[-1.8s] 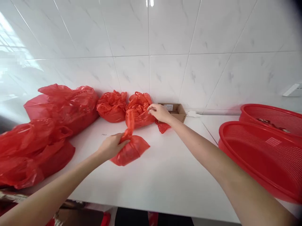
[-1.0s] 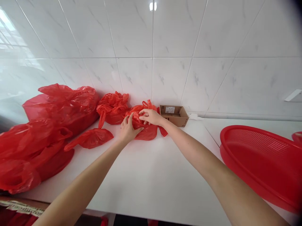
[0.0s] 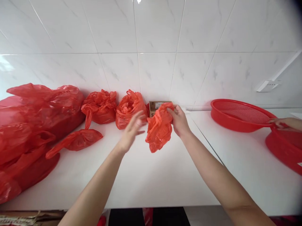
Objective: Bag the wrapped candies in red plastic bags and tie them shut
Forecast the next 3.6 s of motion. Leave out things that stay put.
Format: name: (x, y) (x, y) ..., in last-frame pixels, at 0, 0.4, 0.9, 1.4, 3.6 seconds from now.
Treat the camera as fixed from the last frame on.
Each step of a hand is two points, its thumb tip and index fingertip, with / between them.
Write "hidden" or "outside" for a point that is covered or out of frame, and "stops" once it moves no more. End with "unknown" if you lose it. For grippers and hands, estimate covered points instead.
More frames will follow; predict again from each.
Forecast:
red plastic bag: (159, 129) (157, 143) (164, 149) (162, 149) (186, 175)
bunch of wrapped candies: (243, 144) (243, 144) (243, 144) (243, 144) (246, 151)
left hand: (142, 122)/(143, 112) (139, 139)/(141, 142) (150, 146)/(148, 149) (147, 145)/(145, 138) (158, 154)/(156, 139)
right hand: (167, 108)/(168, 108) (179, 123)/(181, 124) (166, 136)/(162, 136) (169, 134)/(164, 147) (222, 139)/(218, 134)

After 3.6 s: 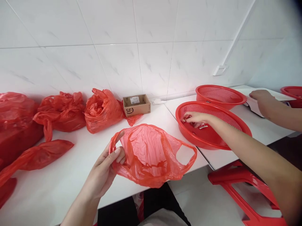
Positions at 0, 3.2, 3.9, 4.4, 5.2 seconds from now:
red plastic bag: (150, 157) (131, 170) (113, 163) (111, 165) (106, 170)
red plastic basket: (212, 126) (212, 126) (212, 126) (207, 130) (181, 122)
bunch of wrapped candies: (201, 125) (136, 161) (124, 162) (115, 163) (115, 163)
left hand: (120, 146)/(122, 133) (116, 188)/(116, 168) (66, 153)/(69, 151) unknown
right hand: (186, 120)/(184, 116) (136, 156)/(136, 153) (154, 133)/(156, 127) (192, 151)/(184, 143) (145, 143)/(143, 127)

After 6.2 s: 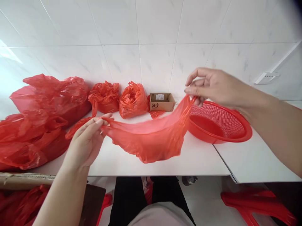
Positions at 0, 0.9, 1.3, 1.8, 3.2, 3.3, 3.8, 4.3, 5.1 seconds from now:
red plastic bag: (149, 139) (142, 144) (150, 140) (141, 148) (99, 131) (96, 130) (88, 131) stops
red plastic bag: hidden hidden hidden hidden hidden hidden hidden (138, 83) (154, 130)
left hand: (102, 118)/(106, 123) (145, 119)/(144, 127) (135, 129)/(144, 128) (123, 153)/(123, 158) unknown
right hand: (180, 99)/(182, 97) (148, 128)/(146, 123) (146, 124)/(140, 122) (168, 124)/(169, 128) (157, 122)/(157, 124) (154, 117)/(153, 119) (129, 102)/(129, 102) (144, 79)/(141, 79) (165, 115)/(163, 115)

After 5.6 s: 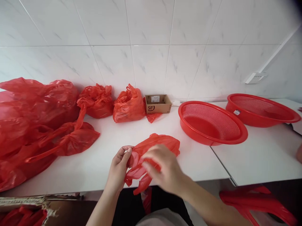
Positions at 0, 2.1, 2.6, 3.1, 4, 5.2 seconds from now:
red plastic bag: (153, 154) (115, 170) (127, 170) (138, 171) (144, 162) (151, 151)
red plastic basket: (261, 110) (179, 151) (200, 128) stops
bunch of wrapped candies: hidden (177, 167) (184, 135) (152, 149) stops
left hand: (132, 148)/(133, 151) (99, 163)/(93, 154) unknown
right hand: (146, 160)/(143, 156) (217, 185)/(200, 186) (199, 152)/(190, 142) (160, 170)/(151, 161) (169, 167)/(155, 149) (161, 129)/(157, 126)

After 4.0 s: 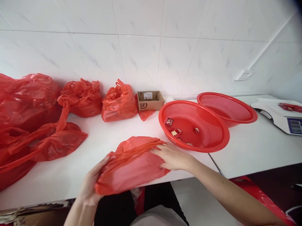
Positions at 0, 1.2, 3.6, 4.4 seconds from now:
red plastic bag: (134, 164) (141, 153) (131, 155) (131, 158)
left hand: (112, 160)/(113, 156) (123, 155)/(118, 139) (105, 167)/(97, 153) (107, 171)/(103, 155)
right hand: (161, 167)/(146, 150) (153, 129)/(148, 125) (184, 127)/(184, 127) (159, 121)/(157, 118)

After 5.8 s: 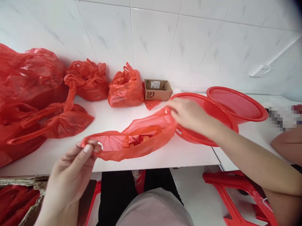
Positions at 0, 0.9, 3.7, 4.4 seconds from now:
red plastic bag: (134, 139) (139, 132) (139, 141) (142, 142)
left hand: (92, 145)/(89, 143) (121, 88)/(124, 93) (129, 138)/(126, 128) (139, 137)/(133, 137)
right hand: (172, 113)/(166, 114) (142, 99)/(142, 99) (181, 126)/(175, 121) (185, 114)/(185, 114)

